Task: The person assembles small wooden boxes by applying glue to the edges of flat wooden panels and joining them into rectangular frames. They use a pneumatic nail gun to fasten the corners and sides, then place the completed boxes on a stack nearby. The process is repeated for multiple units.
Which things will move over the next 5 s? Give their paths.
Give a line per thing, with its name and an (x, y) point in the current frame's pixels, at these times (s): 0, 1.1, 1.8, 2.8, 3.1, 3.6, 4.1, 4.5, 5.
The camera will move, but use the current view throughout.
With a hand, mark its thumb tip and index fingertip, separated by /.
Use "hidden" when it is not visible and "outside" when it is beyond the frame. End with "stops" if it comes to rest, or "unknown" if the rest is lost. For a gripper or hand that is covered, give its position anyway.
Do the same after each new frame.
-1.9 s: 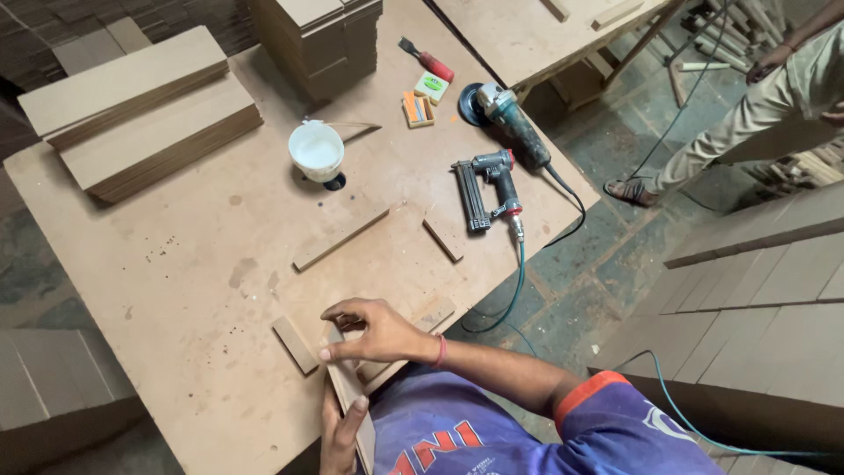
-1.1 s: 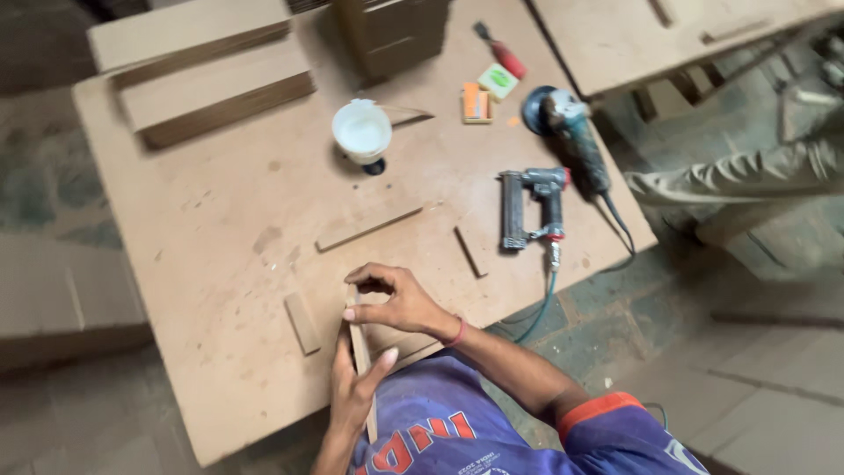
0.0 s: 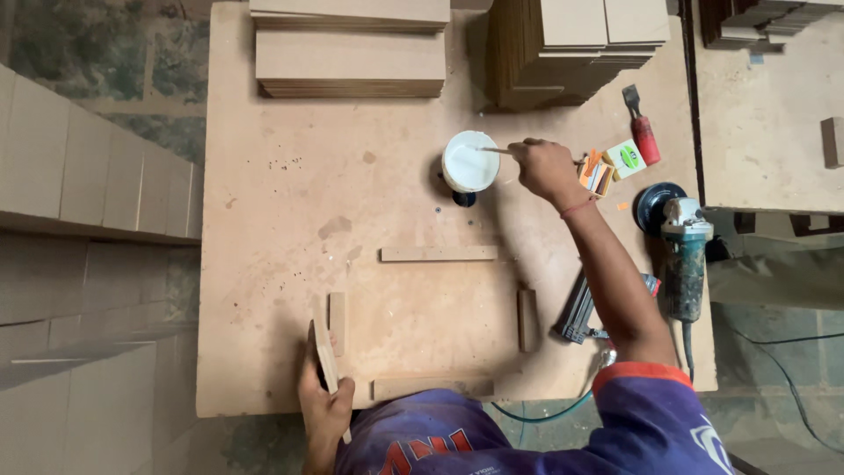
short wooden panel: (327, 359) (358, 330) (353, 339) (322, 356) (344, 342) (349, 325) (339, 332) (327, 333) (306, 318)
short wooden panel: (323, 359) (355, 331) (349, 339) (318, 356) (340, 343) (349, 325) (339, 332) (327, 333) (306, 318)
wooden glue stick: (508, 152) (350, 357) (333, 365) (507, 165) (474, 185) (381, 339) (398, 356) (385, 392) (356, 380)
left hand: (342, 381)/(318, 329) (366, 367)/(356, 308) (361, 387)/(355, 322) (333, 391)/(317, 334) (350, 374)/(331, 322) (348, 352)/(367, 306) (330, 358)/(363, 315) (326, 360)/(349, 315) (275, 328)/(291, 270)
right hand: (522, 160)/(512, 152) (414, 325)/(401, 302) (405, 315)/(389, 294) (500, 153)/(499, 150) (496, 177)/(491, 177) (436, 307)/(420, 286) (459, 315)/(432, 313) (452, 351)/(418, 338) (407, 341)/(401, 313)

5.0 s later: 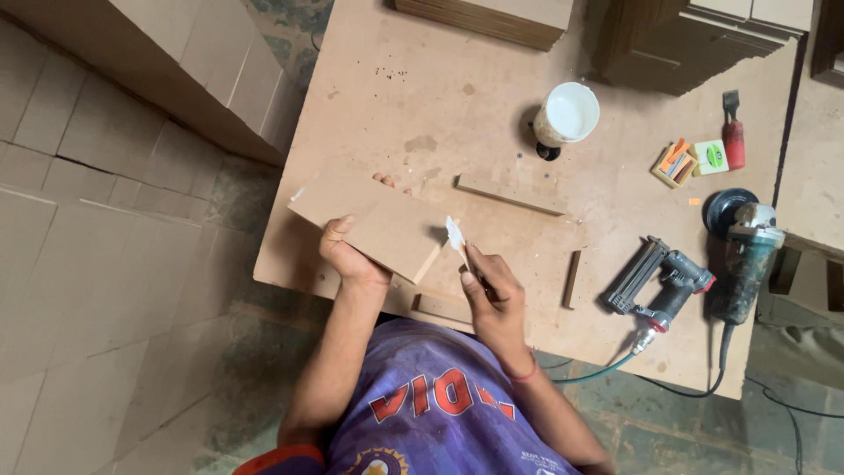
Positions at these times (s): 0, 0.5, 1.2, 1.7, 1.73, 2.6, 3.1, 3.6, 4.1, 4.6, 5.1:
short wooden panel: (372, 222) (374, 218) (360, 200) (462, 238) (463, 242) (401, 205) (407, 210) (386, 195) (376, 222) (521, 244) (573, 272)
short wooden panel: (372, 222) (374, 219) (359, 201) (457, 239) (457, 243) (399, 207) (404, 212) (382, 197) (328, 233) (353, 227) (338, 222)
wooden glue stick: (468, 261) (460, 282) (496, 264) (540, 215) (543, 213) (469, 280) (520, 245) (570, 183) (606, 113) (598, 128) (598, 128)
left hand: (344, 218)/(370, 172) (343, 219)/(360, 167) (384, 222)/(364, 173) (456, 270)/(417, 199) (446, 266)/(422, 209) (387, 212)/(396, 200) (390, 213)/(398, 202) (378, 222)/(380, 207) (376, 260)/(365, 248) (346, 243)/(353, 228) (294, 240)/(353, 198)
right hand: (464, 274)/(467, 245) (481, 309)/(465, 280) (494, 283)/(491, 258) (478, 223)/(522, 189) (480, 222)/(519, 189) (472, 302)/(462, 274) (520, 267)/(521, 241) (573, 202)/(574, 182) (557, 109)/(560, 91) (529, 258)/(528, 260) (575, 277)/(583, 282)

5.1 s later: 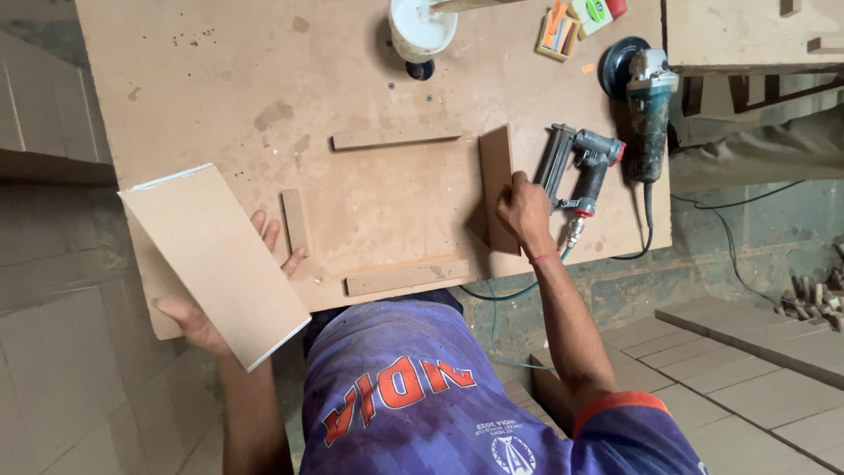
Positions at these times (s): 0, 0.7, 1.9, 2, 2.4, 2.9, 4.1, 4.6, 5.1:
short wooden panel: (498, 189) (457, 235) (457, 235) (457, 235) (457, 235) (432, 226) (470, 204) (437, 218) (560, 229)
short wooden panel: (215, 264) (182, 268) (96, 252) (112, 252) (167, 227) (231, 208) (261, 171) (115, 211) outside
long wooden panel: hidden hidden (369, 131) (394, 149) (387, 166) (404, 157) stops
left hand: (167, 312)/(223, 227) (299, 261)/(278, 229) (297, 215)/(260, 175) (292, 210)/(264, 166) (282, 212)/(266, 161) (277, 208)/(265, 158) (273, 200)/(269, 151) (250, 192)/(240, 164) (207, 226)/(199, 216)
right hand: (506, 188)/(516, 190) (407, 148)/(430, 103) (393, 142)/(391, 133) (418, 157)/(412, 147) (408, 170)/(407, 163) (439, 175)/(445, 137) (476, 190)/(475, 145) (445, 154)/(480, 114) outside

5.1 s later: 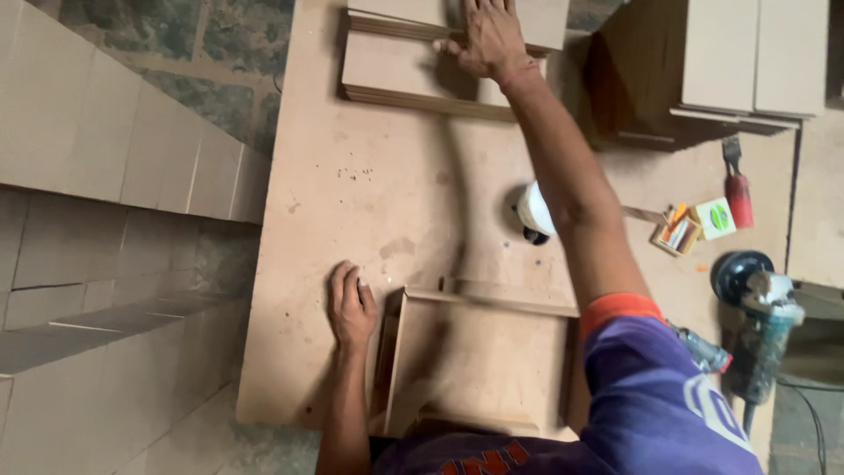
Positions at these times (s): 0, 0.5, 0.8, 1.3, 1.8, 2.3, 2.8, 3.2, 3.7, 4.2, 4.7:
short wooden panel: (392, 359) (392, 359) (392, 359) (611, 393) (564, 375) (536, 356) (516, 349) (507, 345) (502, 329) (492, 322) (475, 345)
long wooden panel: (442, 13) (479, 35) (724, 315) (551, 439) (565, 406) (563, 404) (564, 406) (571, 405) (576, 397) (575, 397) (555, 413)
left hand: (361, 280)/(356, 268) (391, 250)/(381, 237) (421, 240)/(416, 219) (470, 391)/(496, 343) (457, 425)/(485, 379) (458, 415)/(474, 380) (458, 405)/(469, 387) (458, 402)/(473, 387) (465, 389)/(475, 380) (469, 387)/(485, 377) (608, 447)/(640, 411)
right hand: (442, 44)/outside (495, 81)/(496, 67) (663, 338)/(691, 323) (564, 440)/(580, 427) (576, 410)/(586, 396) (574, 406)/(590, 397) (569, 407)/(590, 399) (566, 396)/(603, 403) (521, 402)/(535, 402) (520, 406)/(536, 398) (648, 429)/(653, 418)

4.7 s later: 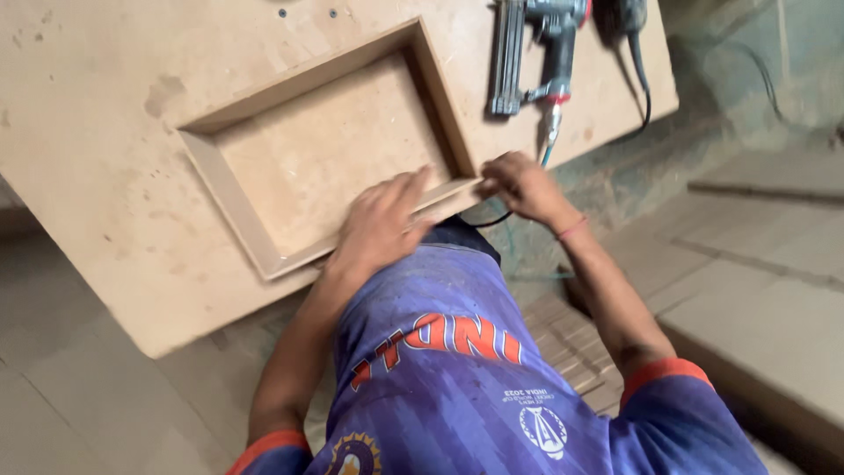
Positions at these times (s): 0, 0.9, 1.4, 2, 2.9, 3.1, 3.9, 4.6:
long wooden panel: (373, 228) (350, 240) stops
pneumatic nail gun: (537, 50) (537, 50) (537, 50) (537, 50) (513, 178) (504, 183) (504, 179) (514, 180)
left hand: (428, 223)/(421, 166) (462, 203)/(451, 157) (463, 197)/(453, 152) (451, 196)/(442, 150) (455, 187)/(442, 142) (453, 189)/(441, 142) (451, 191)/(435, 141) (441, 194)/(441, 155)
right hand: (493, 181)/(490, 167) (462, 195)/(457, 188) (464, 187)/(458, 181) (541, 89)/(562, 70) (519, 181)/(514, 178) (513, 187)/(506, 182) (517, 187)/(507, 180) (527, 190)/(516, 181)

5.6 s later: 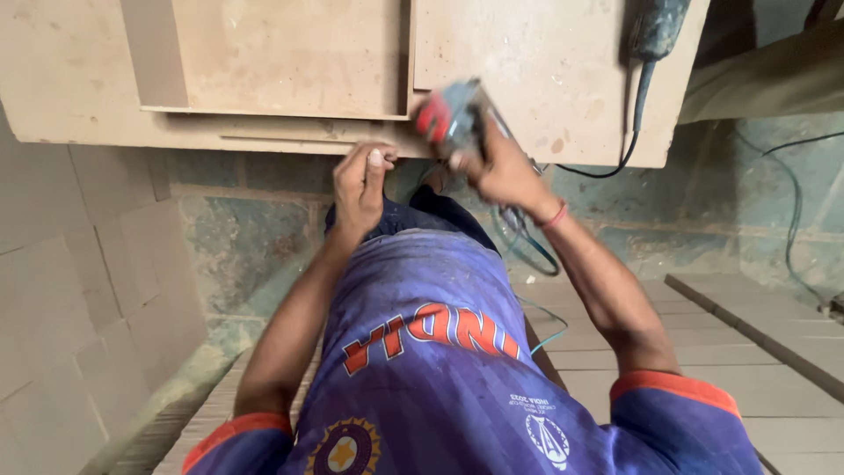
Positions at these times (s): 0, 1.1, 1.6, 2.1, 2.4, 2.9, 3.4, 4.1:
short wooden panel: (407, 55) (407, 55) (407, 55) (407, 55) (407, 55) (407, 55) (459, 31) (459, 37)
pneumatic nail gun: (464, 129) (460, 181) (461, 181) (466, 183) (494, 138) (557, 48) (511, 28) (504, 38)
left hand: (376, 156)/(389, 150) (426, 177)/(414, 169) (424, 177)/(411, 169) (427, 179)/(418, 172) (382, 123)/(377, 106) outside outside outside
right hand: (452, 159)/(469, 100) (461, 241)/(450, 177) (462, 247)/(448, 176) (472, 251)/(458, 175) (500, 177)/(512, 124) (562, 40)/(561, 57) (514, 27)/(516, 34) (507, 47)/(504, 42)

